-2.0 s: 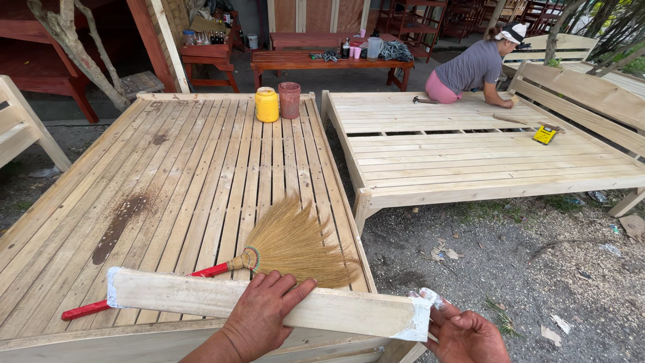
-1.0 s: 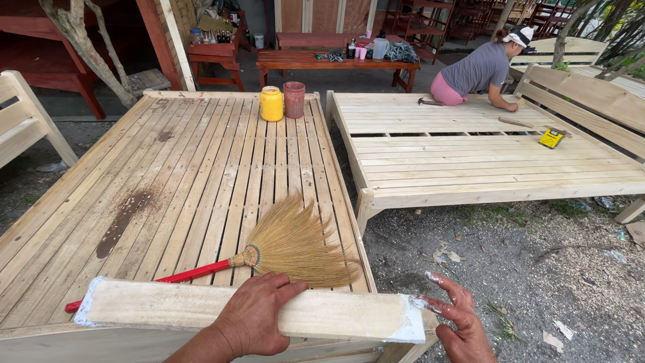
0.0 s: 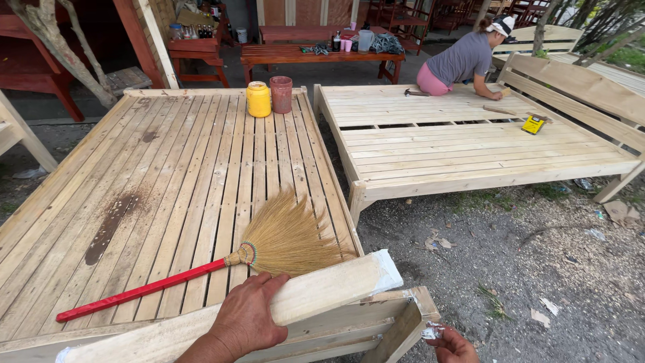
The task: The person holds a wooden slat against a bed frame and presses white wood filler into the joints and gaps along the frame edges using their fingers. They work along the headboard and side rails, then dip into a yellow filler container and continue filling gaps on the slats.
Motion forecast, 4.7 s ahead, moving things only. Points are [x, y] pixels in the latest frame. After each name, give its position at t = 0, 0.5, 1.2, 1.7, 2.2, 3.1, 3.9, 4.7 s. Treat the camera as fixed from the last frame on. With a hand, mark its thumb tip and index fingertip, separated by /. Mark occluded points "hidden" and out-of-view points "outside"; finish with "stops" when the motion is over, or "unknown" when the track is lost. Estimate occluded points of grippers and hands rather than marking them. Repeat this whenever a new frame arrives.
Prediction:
pale wooden slat with white-coated ends: [234, 319] [222, 326] [227, 343] [265, 348] [273, 333] [293, 305] [291, 296] [290, 295]
left hand: [276, 334]/[281, 278] [258, 349]/[276, 294] outside/[281, 308] [298, 362]/[303, 320] [304, 352]/[318, 301] [324, 323]/[331, 297] [323, 314]/[328, 288] [321, 313]/[328, 284]
right hand: [429, 339]/[417, 307] [429, 358]/[425, 331] [441, 339]/[436, 316] [454, 310]/[448, 286] [460, 288]/[457, 269] [466, 258]/[455, 236] [451, 255]/[443, 235] [458, 267]/[469, 246]

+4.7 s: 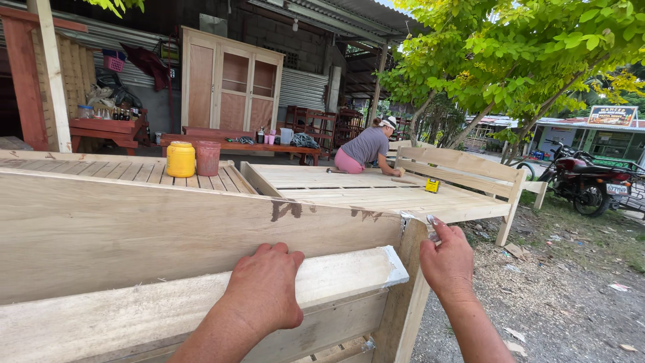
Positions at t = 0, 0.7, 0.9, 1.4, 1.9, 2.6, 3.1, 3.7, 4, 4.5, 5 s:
pale wooden slat with white-coated ends: [234, 296] [220, 308] [219, 308] [208, 314] [202, 318] [194, 319] [183, 320] stops
left hand: [284, 312]/[290, 275] [270, 324]/[278, 283] [270, 326]/[277, 283] [261, 331]/[269, 286] [255, 338]/[263, 287] [251, 339]/[259, 290] [242, 341]/[255, 281] [241, 341]/[255, 283] [240, 341]/[253, 285] [240, 344]/[251, 288] [246, 345]/[251, 292]
right hand: [430, 242]/[432, 219] [394, 243]/[406, 212] [392, 247]/[407, 213] [391, 264]/[399, 237] [393, 265]/[397, 231] [391, 266]/[397, 237] [406, 250]/[406, 237] [416, 238]/[408, 216] [418, 236]/[411, 218] [401, 255]/[405, 227] [401, 247]/[403, 221]

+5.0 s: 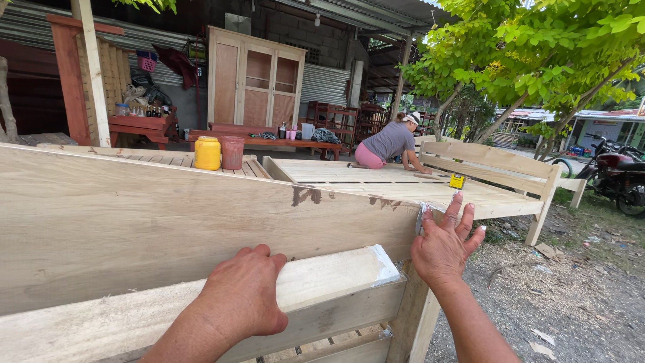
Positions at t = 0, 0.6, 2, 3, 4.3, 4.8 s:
left hand: [268, 324]/[273, 276] [262, 322]/[270, 268] [260, 317]/[282, 265] [259, 318]/[272, 251] [265, 318]/[274, 250] [270, 320]/[279, 255]
right hand: [421, 240]/[424, 213] [424, 239]/[421, 221] [427, 304]/[395, 268] [413, 274]/[419, 232] [407, 249]/[426, 214] [403, 280]/[418, 249]

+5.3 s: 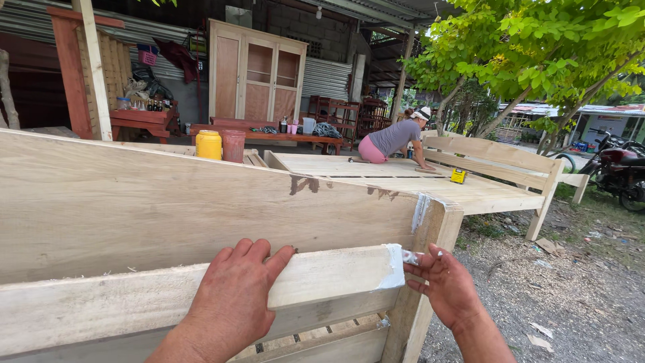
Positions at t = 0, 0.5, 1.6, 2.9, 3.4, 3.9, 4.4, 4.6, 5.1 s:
pale wooden slat with white-coated ends: [207, 290] [212, 295] [208, 311] [209, 312] [212, 315] [207, 316] [206, 316] [199, 310] [207, 298]
left hand: [255, 307]/[288, 249] [268, 314]/[292, 247] [261, 326]/[288, 258] [259, 334]/[287, 262] [258, 338]/[283, 268] [256, 345]/[280, 277] [261, 344]/[280, 274] [252, 329]/[267, 261] [265, 308]/[271, 236]
right hand: [440, 251]/[415, 256] [431, 270]/[416, 271] [421, 277]/[405, 270] [435, 255]/[411, 262] [437, 253]/[418, 264] [419, 278]/[404, 265] [408, 283]/[391, 275] [419, 273]/[410, 261] [415, 258]/[434, 214]

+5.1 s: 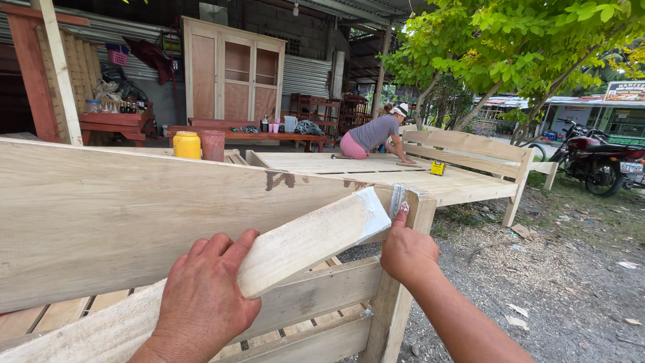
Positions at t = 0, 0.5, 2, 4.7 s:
pale wooden slat with white-coated ends: [186, 297] [184, 295] [201, 300] hidden
right hand: [395, 248]/[411, 204] [391, 256]/[400, 221] [384, 270]/[396, 226] [414, 205]/[402, 213]

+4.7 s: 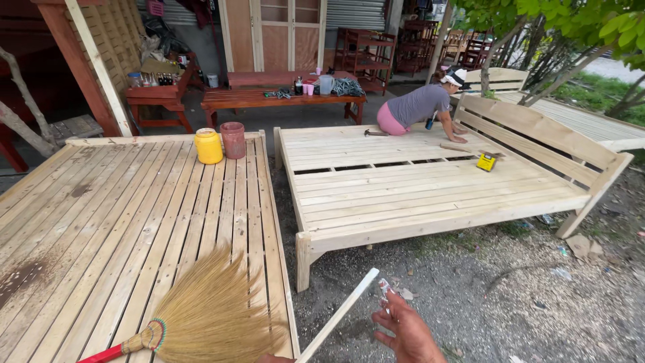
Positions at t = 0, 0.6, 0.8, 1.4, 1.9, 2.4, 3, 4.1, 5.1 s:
pale wooden slat with white-coated ends: hidden [292, 289] [286, 255] [258, 207] [252, 193] [251, 173] [253, 169] [266, 163] [264, 151]
right hand: [392, 300]/[385, 293] [358, 229]/[350, 220] [341, 213]/[331, 206] [304, 159]/[295, 156] [288, 141]/[280, 140] [270, 143]/[266, 142] [257, 155]/[257, 156] [265, 150]/[268, 151] [263, 138]/[269, 140]

